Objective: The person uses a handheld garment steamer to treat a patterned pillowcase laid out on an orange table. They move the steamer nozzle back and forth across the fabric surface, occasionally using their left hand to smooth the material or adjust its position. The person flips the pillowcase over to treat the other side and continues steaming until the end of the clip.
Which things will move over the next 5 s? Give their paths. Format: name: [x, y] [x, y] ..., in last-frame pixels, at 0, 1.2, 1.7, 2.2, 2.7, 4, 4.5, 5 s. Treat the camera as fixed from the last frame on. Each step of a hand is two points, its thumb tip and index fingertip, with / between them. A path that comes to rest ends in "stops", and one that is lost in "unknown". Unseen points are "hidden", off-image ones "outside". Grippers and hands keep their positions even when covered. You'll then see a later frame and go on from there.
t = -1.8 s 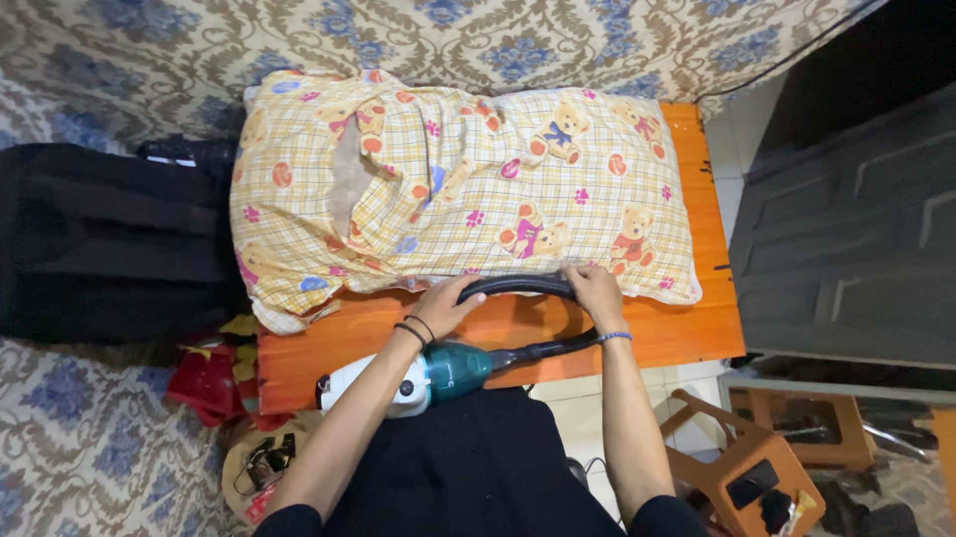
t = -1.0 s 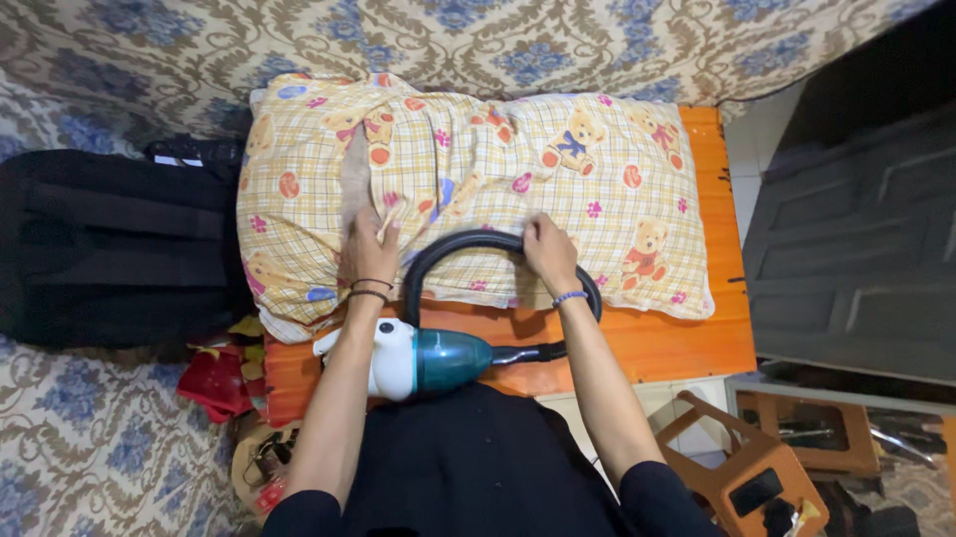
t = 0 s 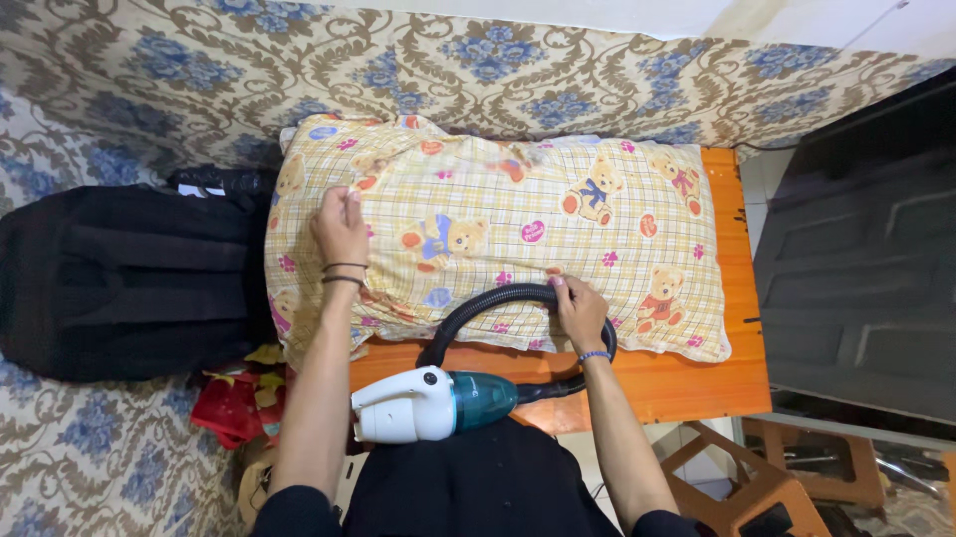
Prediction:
yellow plaid teddy bear pillow: [493, 236] [530, 241] stops
white and teal handheld appliance with black hose: [453, 403] [443, 398] [432, 393] [421, 405] [425, 422] [417, 458] [412, 450] [411, 445]
left hand: [362, 191]/[362, 190] [414, 229]/[412, 231] [413, 250]/[409, 235] [404, 353]/[387, 358] [401, 377]/[385, 389] [411, 428]/[399, 422] [391, 424]/[383, 420] [389, 421]/[379, 418]
right hand: [558, 278]/[555, 282] [590, 289]/[596, 294] [591, 287]/[589, 297] [486, 315]/[473, 282] [542, 318]/[553, 299] [464, 387]/[461, 394] [418, 379]/[424, 391] [410, 380]/[420, 396]

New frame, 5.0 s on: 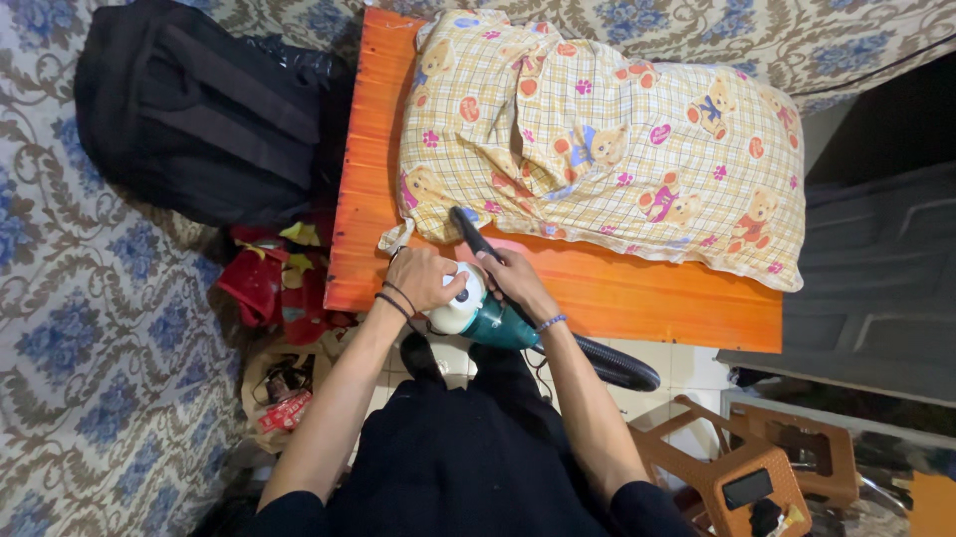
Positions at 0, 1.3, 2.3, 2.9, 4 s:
white and teal handheld appliance with black hose: [478, 310] [440, 299] [430, 296] [429, 295] [427, 303]
left hand: [467, 277]/[453, 278] [427, 273]/[408, 271] [416, 268]/[398, 266] stops
right hand: [482, 252]/[487, 271] [470, 239]/[467, 246] [455, 244]/[456, 250] [450, 238]/[452, 248] [561, 222]/[572, 230]

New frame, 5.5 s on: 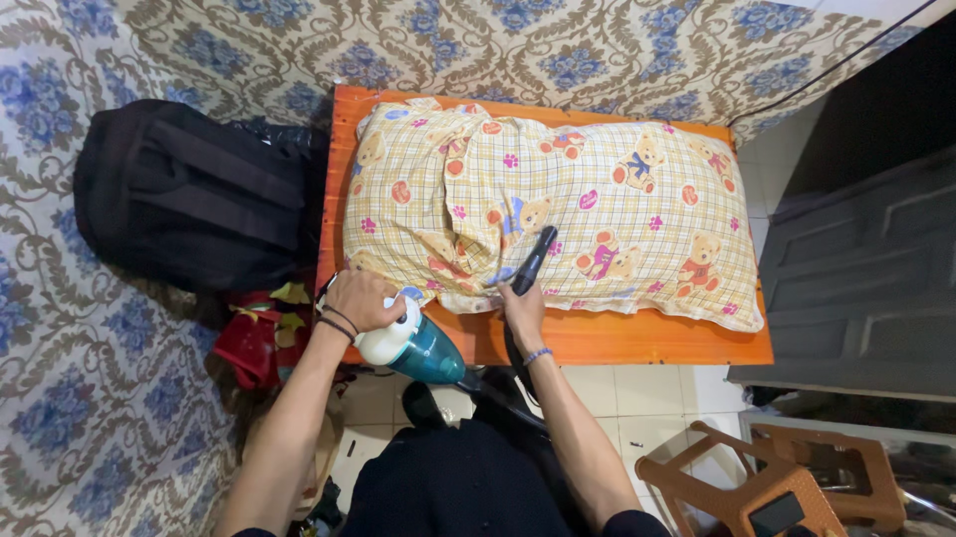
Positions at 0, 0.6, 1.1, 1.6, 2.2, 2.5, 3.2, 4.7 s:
yellow plaid teddy bear pillow: [550, 212] [550, 212] [550, 212] [550, 212] [552, 196] [544, 199] [544, 185] [549, 210]
white and teal handheld appliance with black hose: [412, 340] [425, 343] [439, 342] [470, 344] [458, 335] [453, 337] [453, 331] [453, 328]
left hand: [403, 299]/[389, 300] [415, 307]/[401, 311] [423, 309]/[412, 317] [456, 324]/[438, 329] [457, 232]/[443, 229] [442, 231]/[431, 222] [474, 212]/[473, 211] [475, 239]/[464, 205]
right hand: [500, 284]/[510, 286] [480, 275]/[492, 278] [495, 271]/[505, 275] [491, 261]/[505, 261] [461, 224]/[475, 213] [466, 220]/[484, 220] [460, 227]/[462, 211] [469, 184]/[490, 188]

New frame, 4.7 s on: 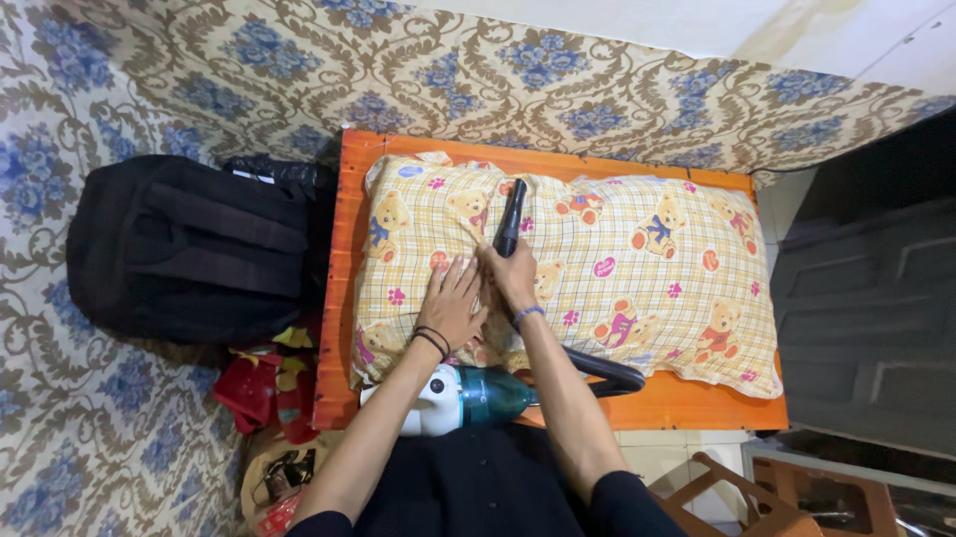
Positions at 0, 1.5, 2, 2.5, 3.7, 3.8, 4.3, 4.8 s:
white and teal handheld appliance with black hose: [462, 398] [479, 431] stops
left hand: [487, 308]/[476, 271] [484, 419]/[460, 379] [479, 429]/[454, 387] [478, 429]/[449, 393] [485, 394]/[452, 389] stops
right hand: [483, 247]/[504, 249] [537, 369]/[547, 366] [567, 369]/[578, 368] [560, 388]/[570, 384] [541, 402]/[551, 400] [540, 400]/[548, 397] [580, 402]/[585, 404] [592, 400]/[597, 400]

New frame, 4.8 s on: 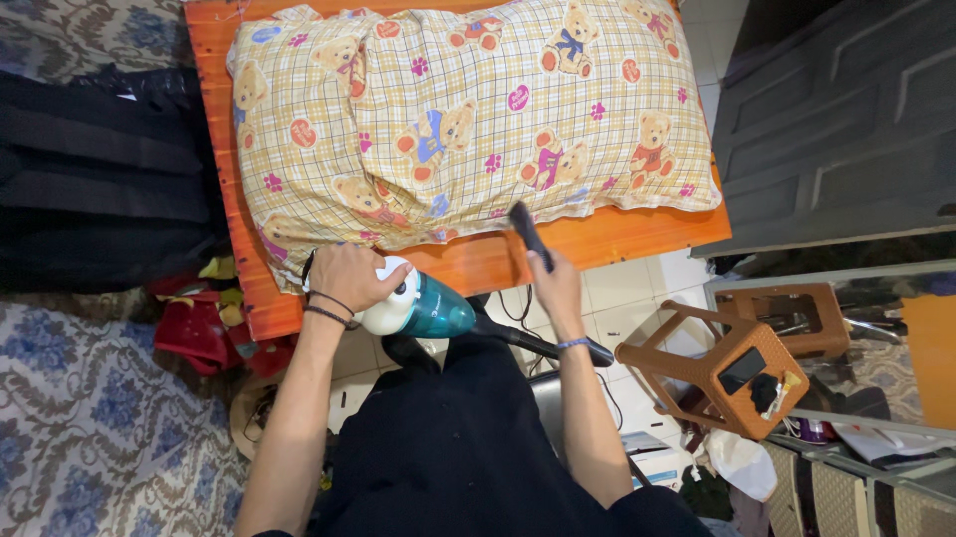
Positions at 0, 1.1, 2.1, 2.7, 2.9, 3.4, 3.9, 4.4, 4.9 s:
right hand: [530, 252]/[538, 253] [488, 261]/[499, 257] [478, 277]/[488, 271] [520, 264]/[529, 262] [505, 269]/[515, 264] [552, 252]/[559, 253] [554, 249]/[561, 248] [532, 259]/[541, 255] [520, 263]/[530, 260]

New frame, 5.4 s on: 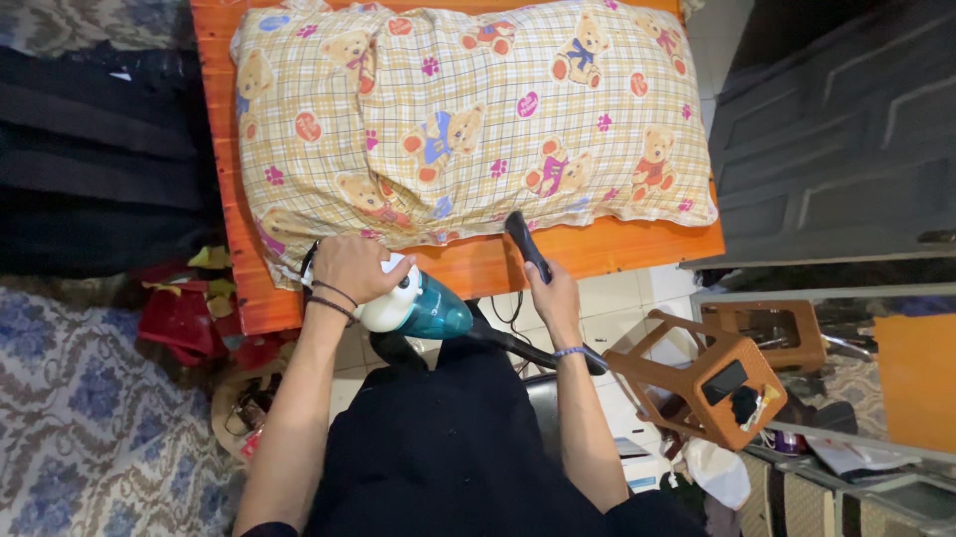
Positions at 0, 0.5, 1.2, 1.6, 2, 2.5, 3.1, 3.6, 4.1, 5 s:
white and teal handheld appliance with black hose: [415, 301] [416, 302] [408, 306] [398, 307] [396, 306] [381, 315] [368, 325] [350, 332] [393, 329] [509, 311]
left hand: [411, 261]/[379, 265] [411, 261]/[383, 262] [393, 277]/[365, 286] [373, 283]/[352, 295] [376, 285]/[354, 293] [356, 297]/[338, 307] [341, 322]/[325, 336] [321, 324]/[308, 335] [370, 316]/[350, 325] [502, 288]/[475, 291]
right hand: [526, 264]/[537, 260] [487, 275]/[499, 271] [452, 272]/[465, 263] [406, 280]/[419, 262] [414, 280]/[427, 268] [378, 287]/[387, 266] [355, 292]/[367, 274] [325, 291]/[335, 271] [423, 273]/[439, 265] [567, 254]/[573, 253]

